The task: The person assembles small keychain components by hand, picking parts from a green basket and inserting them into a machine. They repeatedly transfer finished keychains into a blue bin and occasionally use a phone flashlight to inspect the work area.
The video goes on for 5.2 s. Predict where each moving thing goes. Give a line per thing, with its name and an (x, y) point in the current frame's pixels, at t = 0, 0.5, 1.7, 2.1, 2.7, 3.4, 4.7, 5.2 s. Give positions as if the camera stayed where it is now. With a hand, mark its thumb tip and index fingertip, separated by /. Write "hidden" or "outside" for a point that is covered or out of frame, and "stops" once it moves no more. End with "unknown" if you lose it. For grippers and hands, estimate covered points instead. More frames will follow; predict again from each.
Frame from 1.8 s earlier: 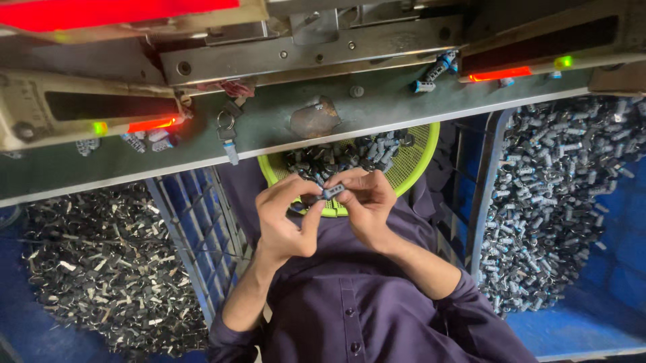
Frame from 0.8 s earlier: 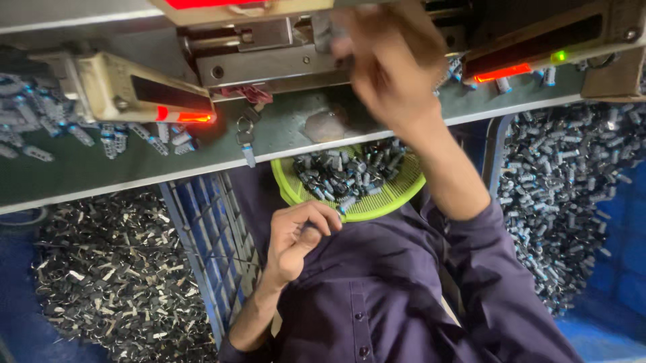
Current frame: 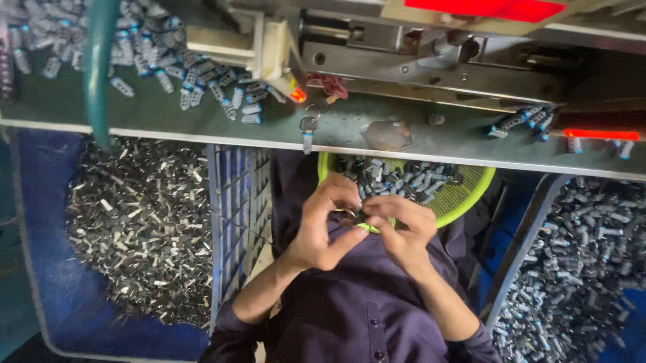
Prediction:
grey lock cylinder with blue cap: (363, 215) (377, 208) (451, 47) hidden hidden hidden hidden hidden
grey lock cylinder with blue cap: hidden hidden hidden hidden hidden hidden (449, 160) (424, 55)
left hand: (363, 227)/(354, 206) (364, 213)/(363, 203) (367, 199)/(365, 194) (372, 205)/(371, 197) (369, 201)/(365, 195) (367, 203)/(368, 191) (364, 219)/(360, 215) (388, 184)/(387, 175)
right hand: (369, 210)/(369, 203) (384, 206)/(401, 200) (477, 133)/(473, 125) unknown

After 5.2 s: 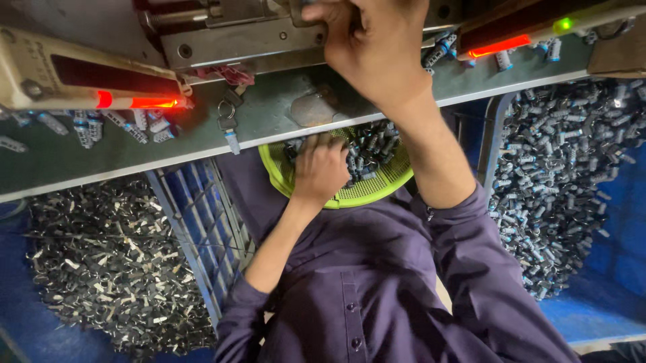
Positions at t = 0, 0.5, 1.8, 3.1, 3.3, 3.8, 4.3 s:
grey lock cylinder with blue cap: hidden hidden hidden (326, 172) (321, 178) (316, 107) (310, 2)
left hand: (344, 153)/(341, 144) (343, 171)/(334, 166) (308, 187)/(307, 181) (315, 180)/(306, 174) (311, 186)/(302, 178) (268, 254)/(295, 233) (322, 187)/(318, 182)
right hand: outside/(322, 6) (362, 53)/(339, 24) (358, 139)/(377, 120) (331, 176)/(337, 162) (327, 170)/(342, 160) (347, 27)/(335, 11) (356, 159)/(348, 157)

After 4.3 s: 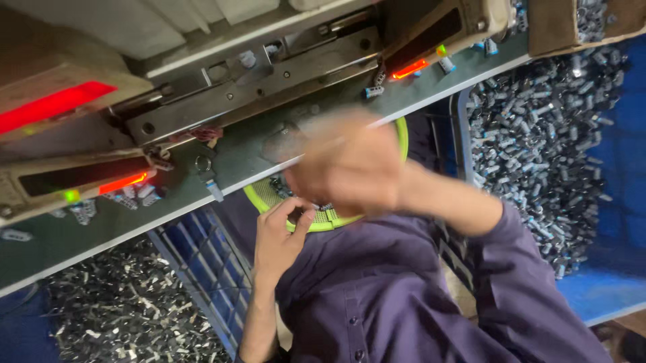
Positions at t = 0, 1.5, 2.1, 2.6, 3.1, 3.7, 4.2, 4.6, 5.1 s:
large handful of grey lock cylinders with keys: hidden hidden hidden hidden (527, 120) (518, 133) (528, 135) (549, 142) (472, 178)
left hand: (310, 211)/(306, 207) (465, 153)/(499, 130) (501, 118)/(560, 68) (503, 106)/(561, 75) (502, 112)/(537, 90) (502, 121)/(521, 111) (497, 140)/(532, 111) (518, 150)/(555, 114) (428, 210)/(463, 158)
right hand: (323, 183)/(314, 184) (557, 86)/(637, 91) (513, 129)/(595, 72) (491, 147)/(561, 98) (493, 139)/(562, 106) (492, 146)/(542, 126) (504, 148)/(536, 130) (515, 159)/(557, 137) (455, 222)/(491, 168)

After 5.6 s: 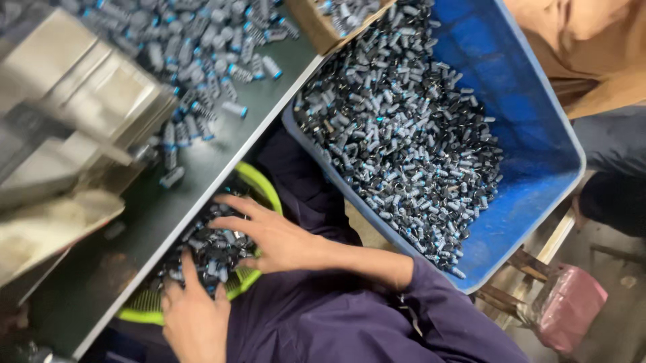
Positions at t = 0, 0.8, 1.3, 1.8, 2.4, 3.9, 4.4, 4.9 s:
small handful of grey lock cylinders with keys: hidden hidden hidden (410, 111) (447, 116) (226, 233) hidden hidden
left hand: (224, 288)/(183, 251) (365, 156)/(390, 114) (371, 132)/(395, 82) (367, 129)/(391, 86) (376, 159)/(391, 130) (234, 258)/(219, 247) (231, 261)/(218, 252) (209, 276)/(189, 282)
right hand: (244, 267)/(214, 226) (399, 113)/(459, 71) (387, 149)/(426, 99) (389, 129)/(421, 86) (437, 130)/(447, 109) (257, 239)/(247, 219) (259, 218)/(245, 209) (215, 256)/(207, 247)

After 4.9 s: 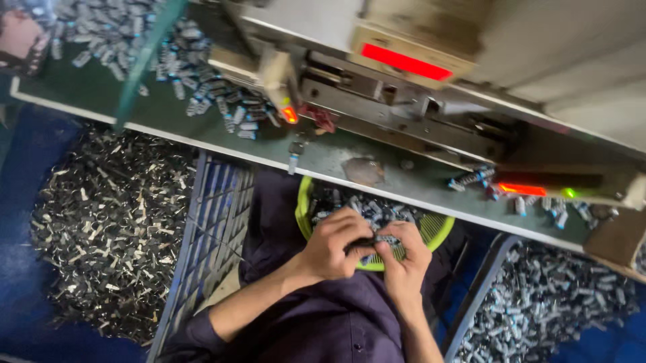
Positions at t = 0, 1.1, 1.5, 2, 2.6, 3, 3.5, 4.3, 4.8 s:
grey lock cylinder with blue cap: hidden (394, 225) (440, 105) (436, 107) hidden hidden hidden hidden hidden
grey lock cylinder with blue cap: hidden hidden hidden hidden hidden (371, 231) (416, 218) (416, 102) hidden
left hand: (373, 249)/(368, 237) (348, 220)/(349, 204) (346, 223)/(352, 201) (350, 227)/(360, 213) (348, 231)/(354, 202) (360, 235)/(356, 217) (344, 234)/(350, 217) (361, 235)/(367, 213) (355, 225)/(356, 216)
right hand: (377, 242)/(384, 233) (401, 219)/(412, 222) (458, 114)/(454, 112) (448, 108)/(454, 105) (368, 235)/(363, 224) (369, 233)/(380, 227) (416, 211)/(432, 216) (437, 124)/(428, 115) (372, 231)/(374, 216)

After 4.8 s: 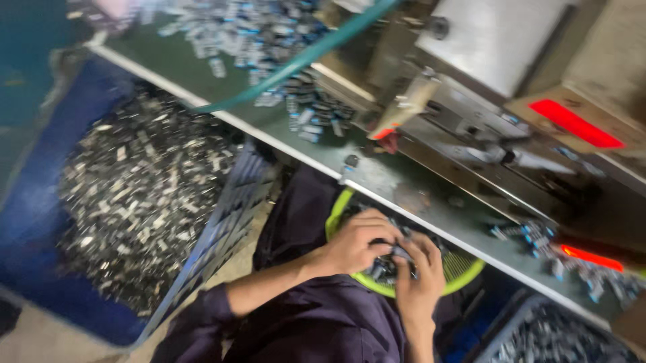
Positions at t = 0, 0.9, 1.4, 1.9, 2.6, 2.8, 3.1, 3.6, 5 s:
grey lock cylinder with blue cap: hidden hidden hidden hidden hidden (375, 256) (383, 257) (469, 231) hidden
left hand: (388, 248)/(390, 240) (385, 252)/(384, 248) (394, 253)/(395, 243) (408, 230)/(407, 218) (368, 245)/(369, 234) (365, 257)/(368, 239) (368, 256)/(374, 245) (361, 256)/(368, 242) (353, 251)/(354, 249)
right hand: (401, 258)/(408, 244) (424, 243)/(443, 243) (531, 140)/(538, 142) (467, 81)/(477, 71) (379, 264)/(382, 252) (378, 270)/(378, 258) (378, 261)/(386, 253) (467, 233)/(486, 238) (412, 242)/(426, 242)

